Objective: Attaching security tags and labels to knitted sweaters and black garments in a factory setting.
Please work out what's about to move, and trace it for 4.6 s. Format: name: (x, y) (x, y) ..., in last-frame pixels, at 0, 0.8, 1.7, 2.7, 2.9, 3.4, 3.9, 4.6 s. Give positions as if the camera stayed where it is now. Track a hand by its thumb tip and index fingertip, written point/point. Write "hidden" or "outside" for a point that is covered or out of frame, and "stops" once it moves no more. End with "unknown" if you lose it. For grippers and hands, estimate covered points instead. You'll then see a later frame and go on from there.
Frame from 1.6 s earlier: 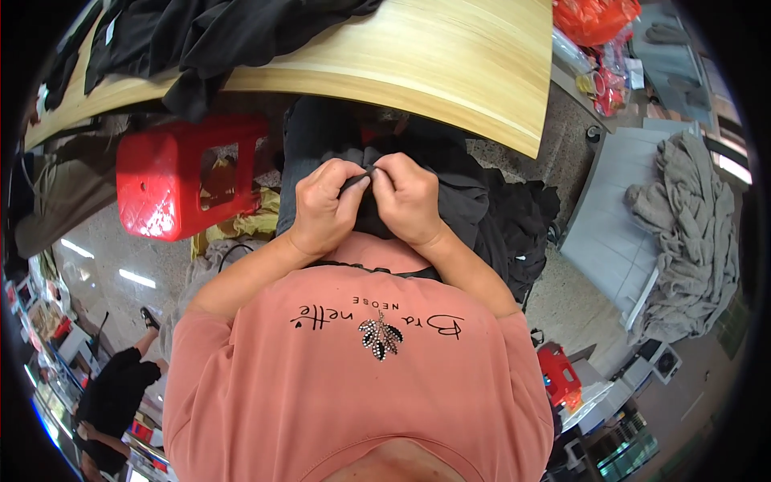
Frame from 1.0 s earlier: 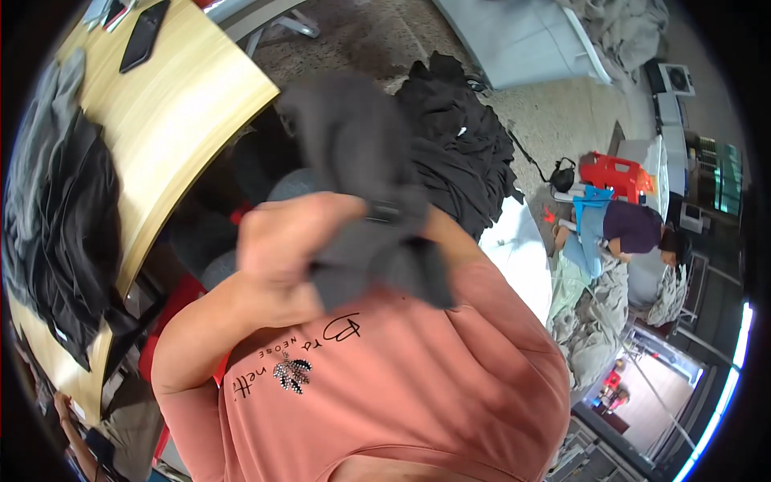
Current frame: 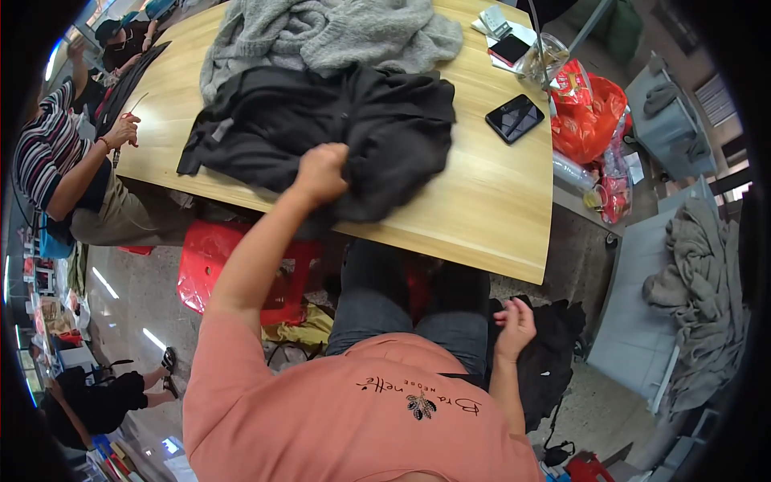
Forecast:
black garment: (337, 135) (453, 218) (386, 302) (383, 319) (394, 320) (412, 310) (423, 317) (401, 319)
left hand: (349, 176)/(343, 161) (475, 320)/(467, 267) (325, 340)/(316, 316) (320, 343)/(317, 336) (357, 317)/(360, 300) (372, 313)/(380, 304) (384, 311)/(390, 309) (384, 322)/(391, 315)
right hand: (511, 306)/(512, 299) (506, 267)/(521, 238) (417, 313)/(418, 299) (452, 297)/(446, 276) (407, 327)/(394, 318) (383, 337)/(384, 333) (388, 328)/(389, 327) (396, 323)/(394, 323)

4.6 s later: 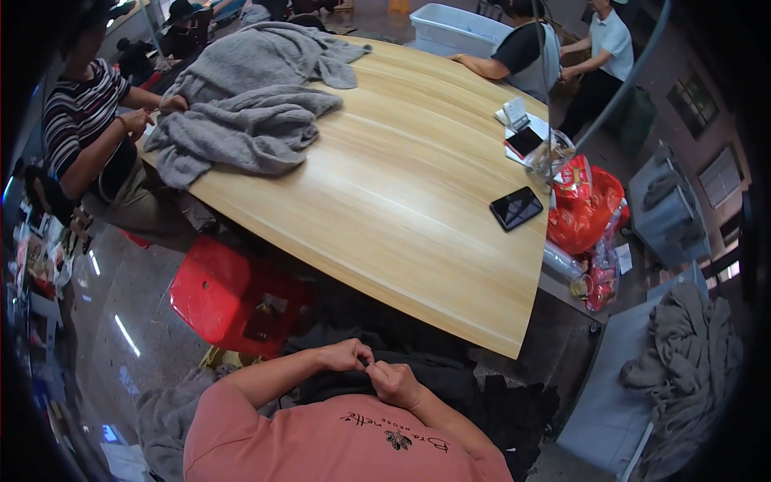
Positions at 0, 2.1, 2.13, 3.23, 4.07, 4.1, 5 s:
left hand: (363, 374)/(370, 369) (372, 360)/(374, 358) (372, 360)/(374, 358) (359, 349)/(356, 345) (350, 357)/(353, 353) (352, 357)/(354, 353) (357, 357)/(360, 358)
right hand: (375, 375)/(373, 375) (378, 362)/(381, 359) (378, 363)/(381, 360) (387, 358)/(389, 352) (357, 374)/(357, 371) (357, 374)/(354, 370) (364, 368)/(359, 363)

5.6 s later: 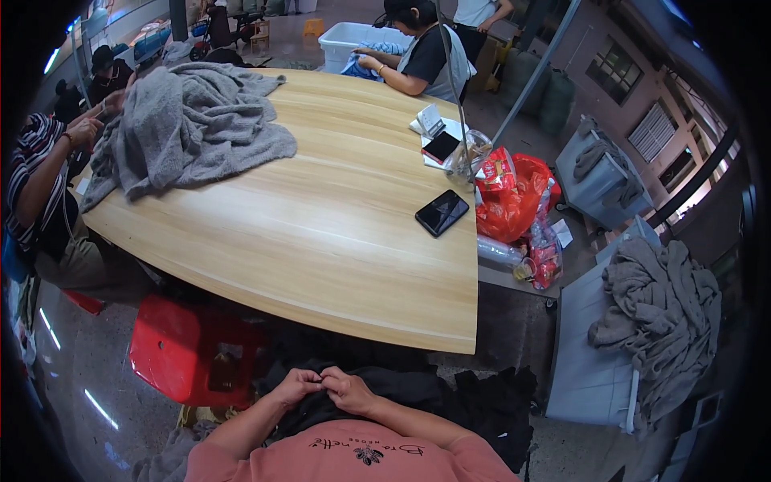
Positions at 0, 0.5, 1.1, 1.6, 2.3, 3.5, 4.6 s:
black garment: (359, 393) (359, 395) (359, 398) (323, 384) (309, 392) (315, 391) (319, 403)
left hand: (322, 386)/(323, 385) (325, 389)/(326, 387) (322, 388)/(321, 385) (302, 378)/(299, 373) (306, 372)/(306, 374) (316, 394)/(316, 395) (325, 395)/(325, 391)
right hand: (328, 390)/(324, 386) (330, 391)/(330, 385) (332, 389)/(334, 387) (346, 374)/(348, 372) (323, 400)/(316, 395) (324, 398)/(319, 395) (332, 398)/(329, 392)

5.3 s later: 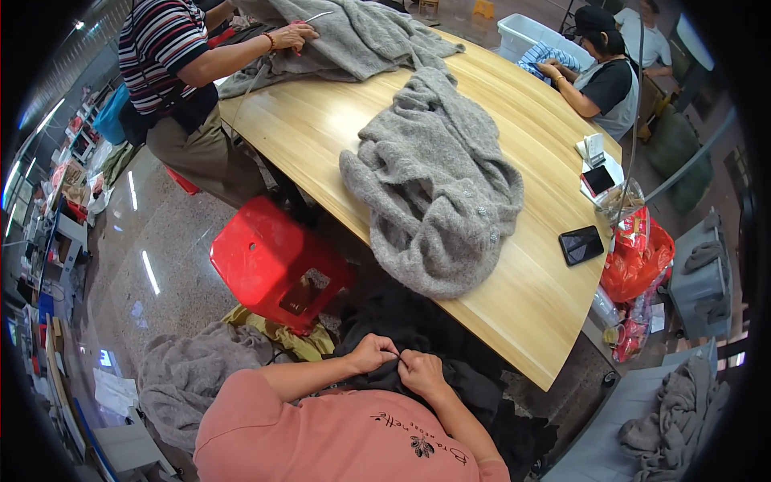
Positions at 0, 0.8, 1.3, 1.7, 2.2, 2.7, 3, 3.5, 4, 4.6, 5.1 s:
black garment: (404, 374) (510, 404) (474, 476) (480, 469) (520, 445) stops
black garment: hidden (419, 353) (419, 353) (411, 359) (395, 346) (398, 360) (428, 377) (432, 370) (420, 360) (430, 365) (435, 363)
left hand: (395, 358)/(397, 356) (503, 452)/(512, 439) (456, 460)/(477, 452) (369, 305)/(366, 295) (348, 342)/(352, 344) (357, 371)/(361, 364) (372, 374)/(373, 366) (376, 346)/(376, 321) (345, 287)/(353, 285) (409, 352)/(416, 345) (419, 352)/(420, 348)
right hand: (401, 362)/(407, 364) (428, 420)/(438, 401) outside outside (454, 377)/(466, 349) (478, 423)/(477, 416) (517, 434)/(521, 428) (410, 385)/(411, 374) (419, 395)/(420, 381) (423, 376)/(423, 367) (422, 367)/(421, 361)

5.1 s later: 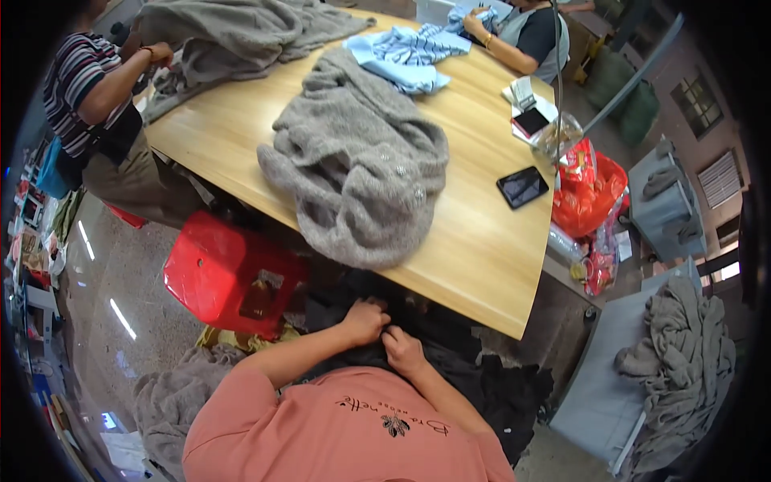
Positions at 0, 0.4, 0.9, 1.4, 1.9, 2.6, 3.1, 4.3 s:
black garment: (398, 337) (400, 338) (406, 349) (407, 352) (399, 351) stops
left hand: (382, 329)/(382, 325) (387, 333)/(389, 328) (385, 334)/(379, 334) (389, 335)/(398, 330) (386, 339)/(388, 335) (385, 346)/(384, 347) (387, 338)/(387, 339) (381, 341)/(378, 339)

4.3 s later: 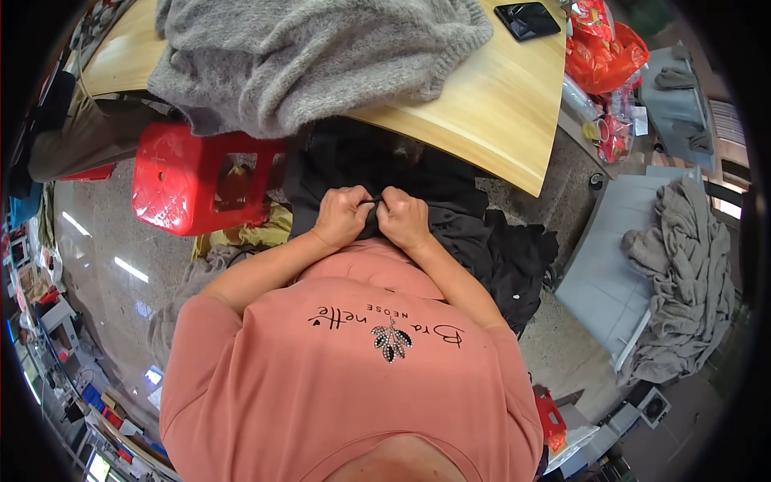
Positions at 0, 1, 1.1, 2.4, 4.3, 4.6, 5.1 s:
black garment: (392, 205) (378, 208) (378, 207) (377, 215) (372, 213) stops
left hand: (367, 202)/(363, 200) (332, 193)/(334, 188) (333, 191)/(334, 188) (349, 210)/(351, 207) (326, 193)/(324, 184) (329, 185)/(326, 183) (323, 200)/(322, 201)
right hand: (386, 200)/(390, 202) (364, 220)/(352, 214) (362, 218)/(351, 212) (361, 208)/(357, 204) (354, 211)/(341, 200) (361, 210)/(360, 208) (354, 220)/(353, 219)

